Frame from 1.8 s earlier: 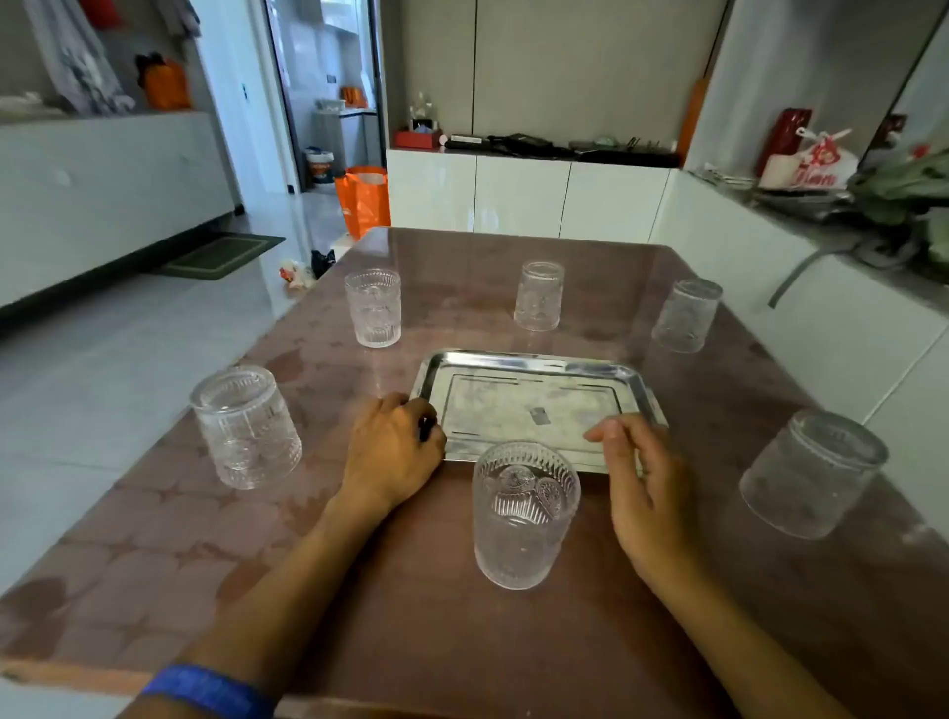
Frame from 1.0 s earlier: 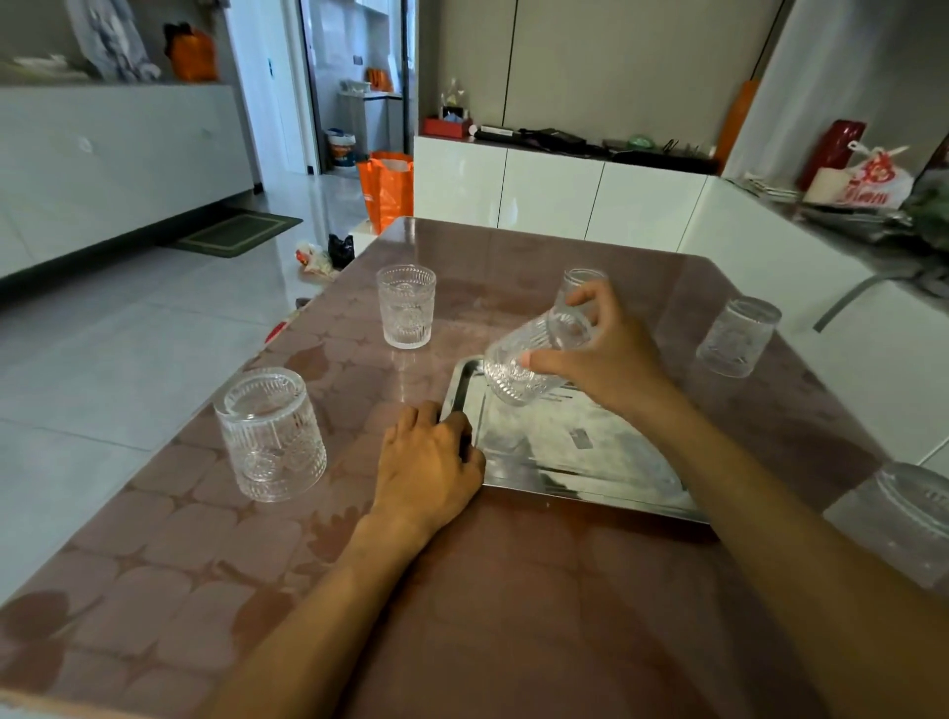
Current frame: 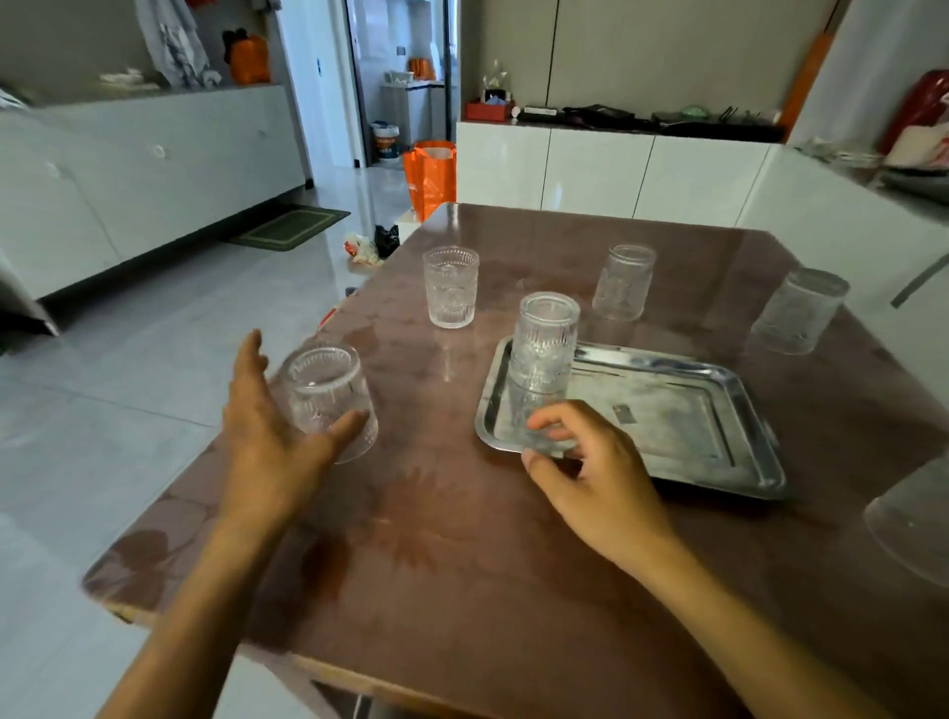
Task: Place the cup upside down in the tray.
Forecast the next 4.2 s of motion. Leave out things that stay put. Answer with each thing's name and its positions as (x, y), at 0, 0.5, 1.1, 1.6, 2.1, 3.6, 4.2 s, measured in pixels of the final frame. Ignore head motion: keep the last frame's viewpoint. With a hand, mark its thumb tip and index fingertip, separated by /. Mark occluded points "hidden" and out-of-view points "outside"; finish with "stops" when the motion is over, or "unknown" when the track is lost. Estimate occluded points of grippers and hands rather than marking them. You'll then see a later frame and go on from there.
clear ribbed glass cup: (331, 400) (552, 379) (616, 350) (619, 342) stops
clear ribbed glass cup: (915, 519) (915, 519) (915, 519) (915, 519) outside (684, 351) (704, 330)
left hand: (357, 407)/(276, 337) (576, 426)/(539, 336) (571, 429)/(508, 372) (568, 431)/(508, 386) (570, 430)/(508, 389) (550, 413)/(505, 376) (486, 279)/(435, 234)
right hand: (527, 452)/(529, 431) (526, 420)/(586, 324) (586, 355)/(632, 304) (764, 399)/(848, 332) (897, 511)/outside (637, 370)/(696, 316) (573, 429)/(574, 382)

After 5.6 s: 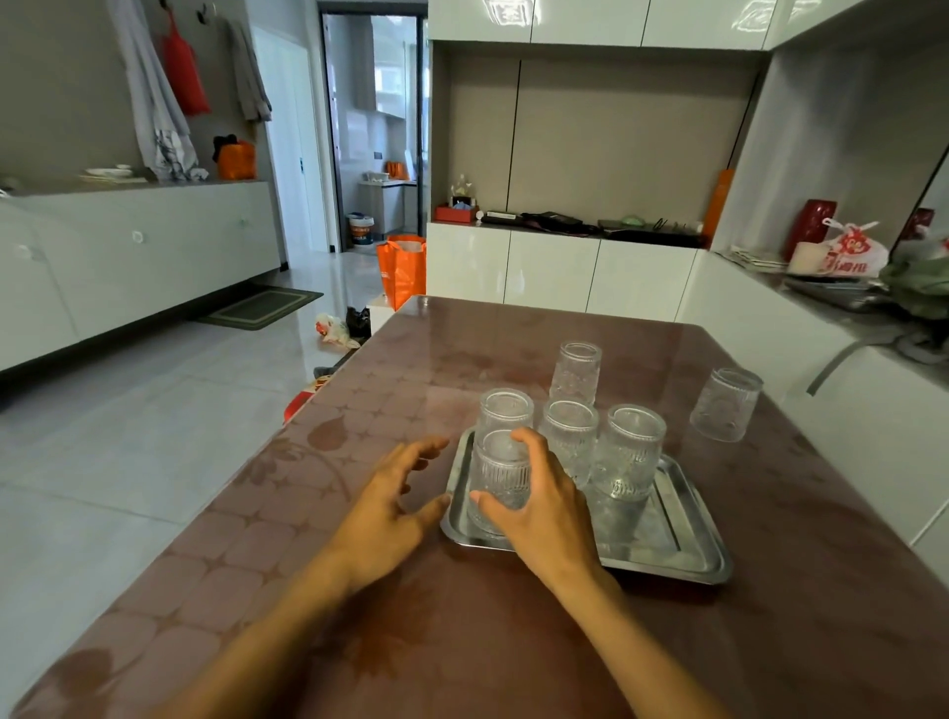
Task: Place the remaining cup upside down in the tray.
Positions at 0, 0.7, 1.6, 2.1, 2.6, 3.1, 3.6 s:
clear ribbed glass cup: (575, 372) (575, 372) (619, 315) (586, 472) (567, 489) stops
left hand: (451, 497)/(452, 442) (452, 442)/(442, 419) (436, 439)/(432, 441) (463, 435)/(473, 437) (456, 435)/(467, 440) (442, 454)/(430, 430) (442, 452)/(433, 433)
right hand: (473, 491)/(513, 431) (580, 346)/(603, 309) (611, 291)/(645, 270) (566, 461)/(607, 442) (587, 461)/(612, 440) (711, 392)/(769, 358) (707, 393)/(758, 376)

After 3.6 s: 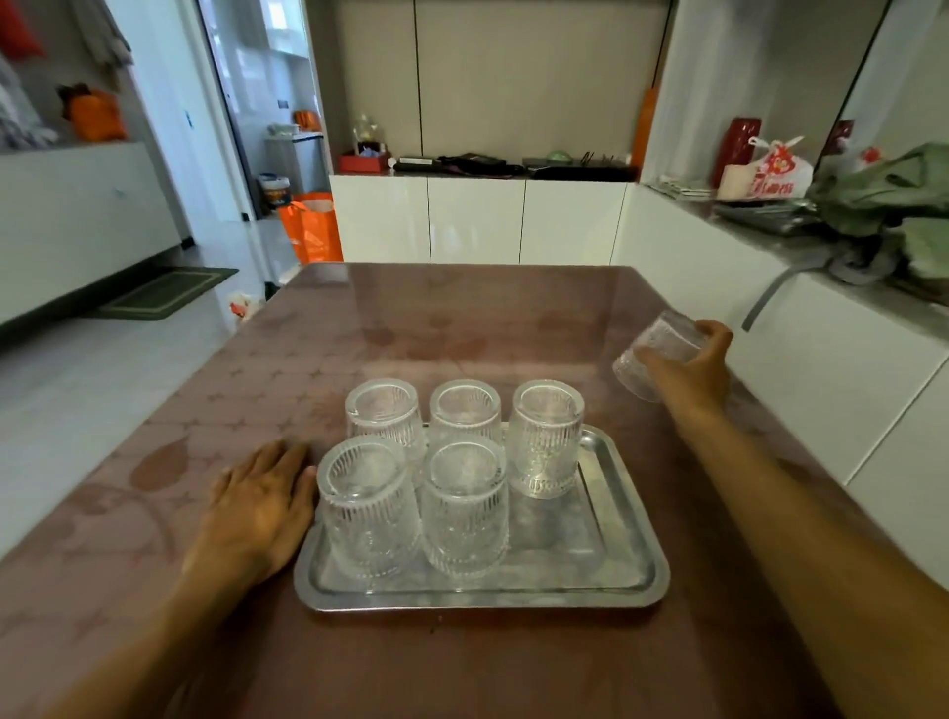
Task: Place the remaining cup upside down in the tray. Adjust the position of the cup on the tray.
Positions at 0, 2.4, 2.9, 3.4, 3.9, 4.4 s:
clear ribbed glass cup: (544, 437) (543, 412) (539, 417) (542, 415) (537, 430) (531, 447)
clear ribbed glass cup: (660, 356) (554, 508) stops
right hand: (635, 350)/(690, 324) (568, 576)/(568, 408) (571, 521)/(532, 352) (553, 506)/(513, 369) (446, 503)/(420, 362) (448, 515)/(417, 371)

